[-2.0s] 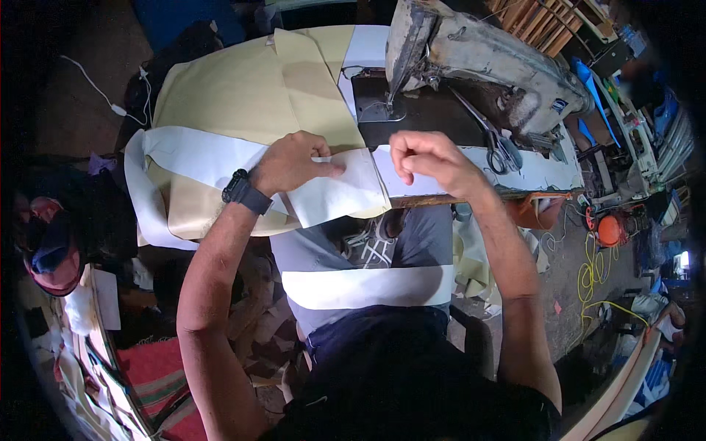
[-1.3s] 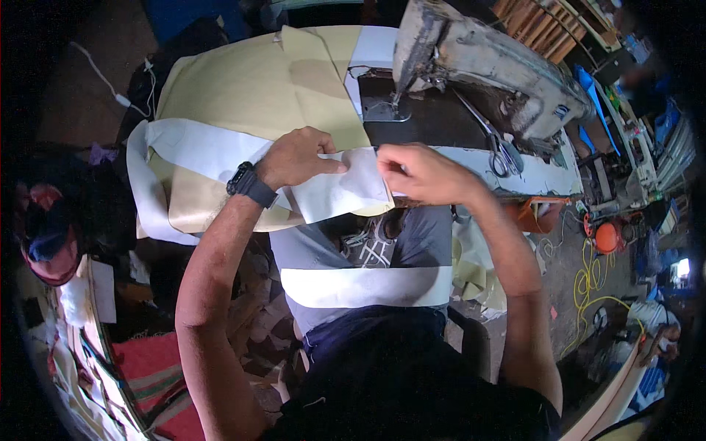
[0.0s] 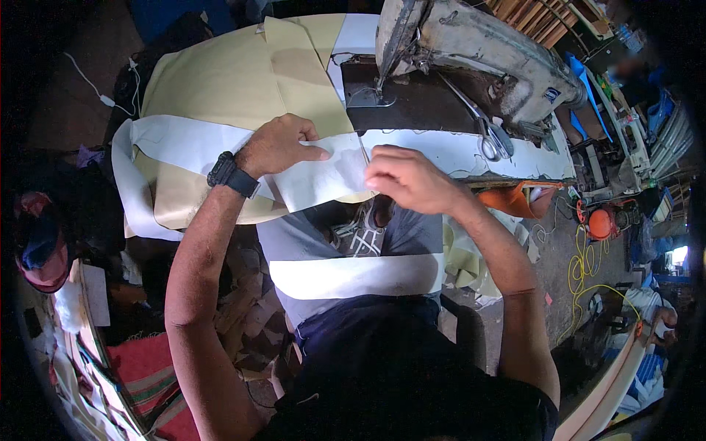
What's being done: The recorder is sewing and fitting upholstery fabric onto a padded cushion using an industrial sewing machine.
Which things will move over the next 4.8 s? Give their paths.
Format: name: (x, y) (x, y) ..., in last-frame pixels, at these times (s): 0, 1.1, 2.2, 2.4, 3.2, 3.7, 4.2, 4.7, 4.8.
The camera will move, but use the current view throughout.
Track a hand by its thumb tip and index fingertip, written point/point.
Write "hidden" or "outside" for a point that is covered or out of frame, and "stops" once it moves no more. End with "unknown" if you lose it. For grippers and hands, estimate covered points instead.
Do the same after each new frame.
long white fabric strip: (254, 160) (260, 165) (255, 165) (257, 156) (277, 141) stops
beige vinyl strip: (307, 75) (307, 75) (307, 75) (307, 75) (348, 62) (349, 70) (351, 63) stops
left hand: (324, 159)/(309, 146) (318, 158)/(299, 158) (319, 160)/(300, 157) (321, 143)/(311, 131) (358, 84)/(364, 75) (346, 130)/(337, 124) (350, 123)/(340, 117) (350, 124)/(342, 119) (357, 121)/(355, 114)
right hand: (376, 183)/(380, 180) (380, 200)/(389, 179) (371, 200)/(366, 191) (376, 196)/(371, 187) (387, 178)/(386, 169) (389, 181)/(383, 171) (403, 171)/(386, 160) (396, 177)/(384, 166) (395, 178)/(385, 166)

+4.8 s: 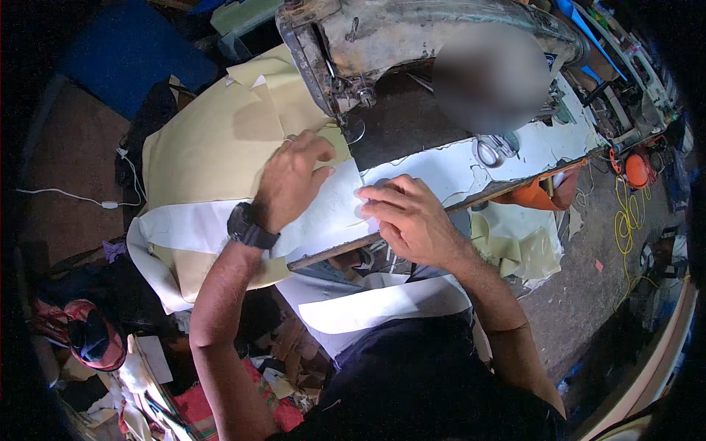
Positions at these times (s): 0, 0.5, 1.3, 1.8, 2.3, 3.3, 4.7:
long white fabric strip: (259, 224) (256, 218) (255, 203) (253, 200) (252, 205) (242, 203) (248, 202)
beige vinyl strip: (300, 114) (298, 106) (300, 93) stops
left hand: (330, 169)/(326, 161) (327, 174)/(340, 155) (329, 157)/(339, 142) (332, 159)/(344, 143) (326, 161)/(338, 147) (327, 152)/(336, 141) (392, 209)/(394, 209)
right hand: (384, 221)/(369, 213) (379, 219)/(371, 203) (378, 198)/(373, 182) (380, 201)/(373, 181) (560, 16)/(564, 25) (584, 41)/(584, 42) (488, 235)/(477, 230)

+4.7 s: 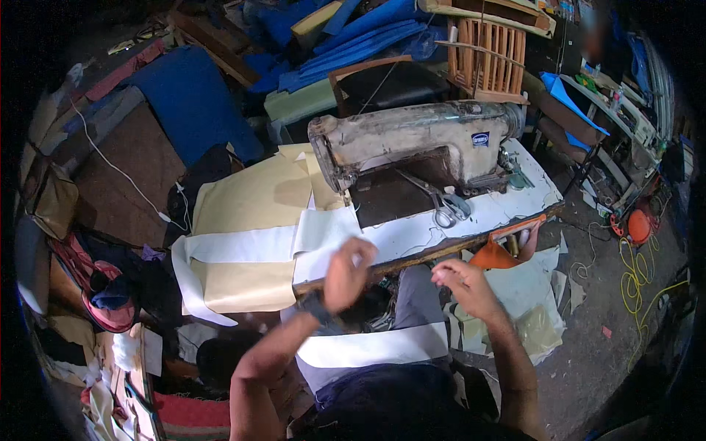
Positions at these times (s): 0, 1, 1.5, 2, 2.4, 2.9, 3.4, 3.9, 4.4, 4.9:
thin sewing thread: (355, 226) (328, 218) (318, 224) (338, 255) (355, 277) (358, 277) (363, 278) (365, 278) (363, 279) (336, 268)
left hand: (369, 254)/(370, 254) (355, 369)/(335, 332) (274, 337)/(277, 316) (305, 199)/(307, 195) (346, 208)/(348, 206) (348, 208)/(349, 207) (347, 204)/(348, 203) (349, 203)/(349, 204) (349, 204)/(349, 205) (339, 202)/(337, 204)
right hand: (441, 274)/(435, 273) (463, 375)/(444, 357) (466, 372)/(424, 351) (451, 242)/(438, 232) (375, 206)/(374, 204) (358, 210)/(361, 207) (366, 200)/(372, 201) (366, 201)/(372, 201) (360, 204)/(362, 201) (349, 206)/(351, 205)

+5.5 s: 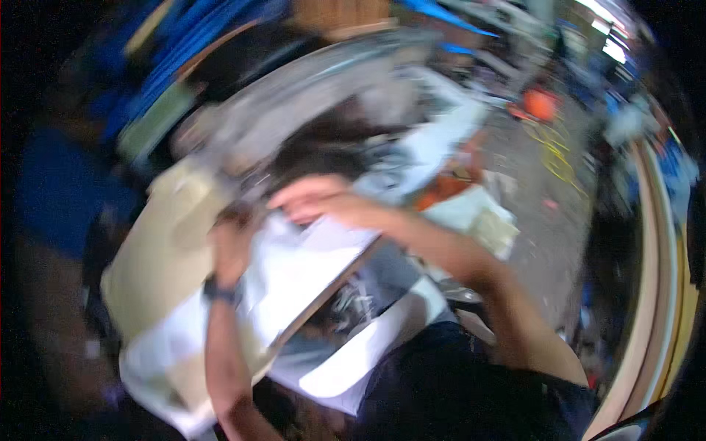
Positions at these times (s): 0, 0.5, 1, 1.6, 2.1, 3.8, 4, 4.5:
thin sewing thread: (275, 279) (265, 262) hidden hidden hidden hidden hidden hidden
left hand: (258, 220)/(251, 223) (238, 239)/(239, 233) (271, 262)/(275, 249) (256, 265)/(255, 256) (259, 267)/(257, 257) (278, 259)/(277, 249) (244, 261)/(242, 252) (283, 275)/(279, 261)
right hand: (295, 214)/(280, 209) (409, 358)/(404, 354) (431, 352)/(413, 345) (446, 146)/(437, 139) (440, 148)/(436, 142) (425, 46)/(418, 38) (433, 47)/(426, 50) (329, 229)/(313, 224)

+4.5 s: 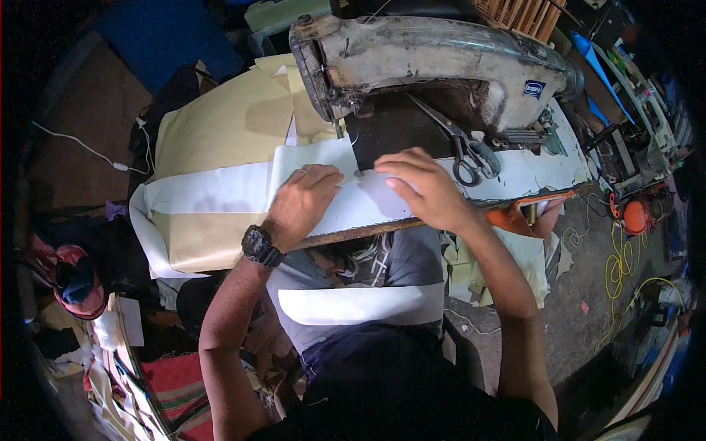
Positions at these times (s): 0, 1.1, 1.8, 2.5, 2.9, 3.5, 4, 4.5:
long white fabric strip: (248, 189) (247, 180) (244, 182) (237, 179) (238, 174) (241, 165) stops
beige vinyl strip: (309, 116) (309, 116) (309, 116) (298, 103) (299, 103) (295, 95) (293, 92) (292, 87)
left hand: (332, 192)/(337, 178) (318, 193)/(326, 182) (322, 194)/(330, 184) (329, 185)/(335, 168) (319, 199)/(339, 179) (321, 201)/(338, 180) (320, 199)/(337, 178) (320, 192)/(337, 174)
right hand: (397, 179)/(387, 167) (376, 181)/(364, 167) (370, 188)/(357, 176) (365, 178)/(357, 172) (365, 197)/(355, 181) (360, 202)/(354, 184) (363, 204)/(352, 181) (361, 203)/(353, 176)

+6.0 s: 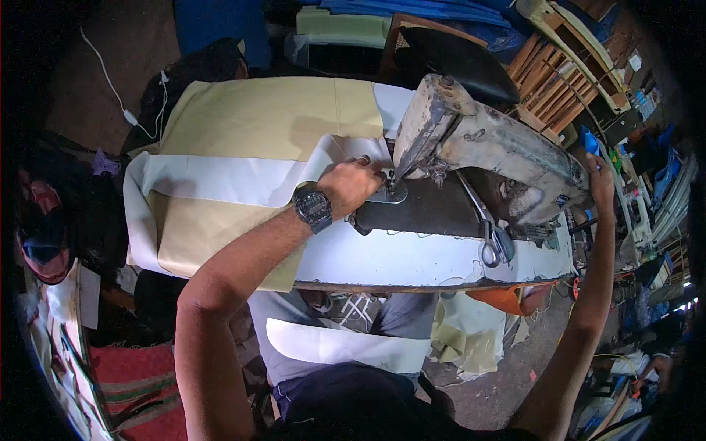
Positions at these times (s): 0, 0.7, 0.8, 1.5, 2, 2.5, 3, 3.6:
long white fabric strip: (265, 182) (256, 183) (266, 179) (262, 189) (252, 202) (235, 217) (229, 212) (225, 224)
beige vinyl strip: (356, 108) (341, 111) (353, 113) (342, 130) (339, 154) (329, 160) stops
large metal scissors: (485, 218) (485, 218) (485, 218) (485, 218) (485, 218) (480, 264) (396, 315) (472, 233)
sewing machine handwheel: (586, 182) (579, 183) (584, 191) (582, 188) (590, 196) stops
left hand: (365, 188)/(375, 181) (346, 187)/(360, 181) (352, 188)/(366, 184) (329, 218)/(344, 215) (304, 274)/(321, 269) (319, 277)/(320, 268) (330, 276)/(333, 266) (356, 335)/(365, 328)
right hand: (593, 156)/(592, 157) (593, 169)/(589, 164) (595, 177)/(596, 166) (590, 179)/(590, 172) (519, 227)/(523, 221) (478, 281)/(480, 286) (413, 357)/(408, 351) (482, 271)/(492, 257)

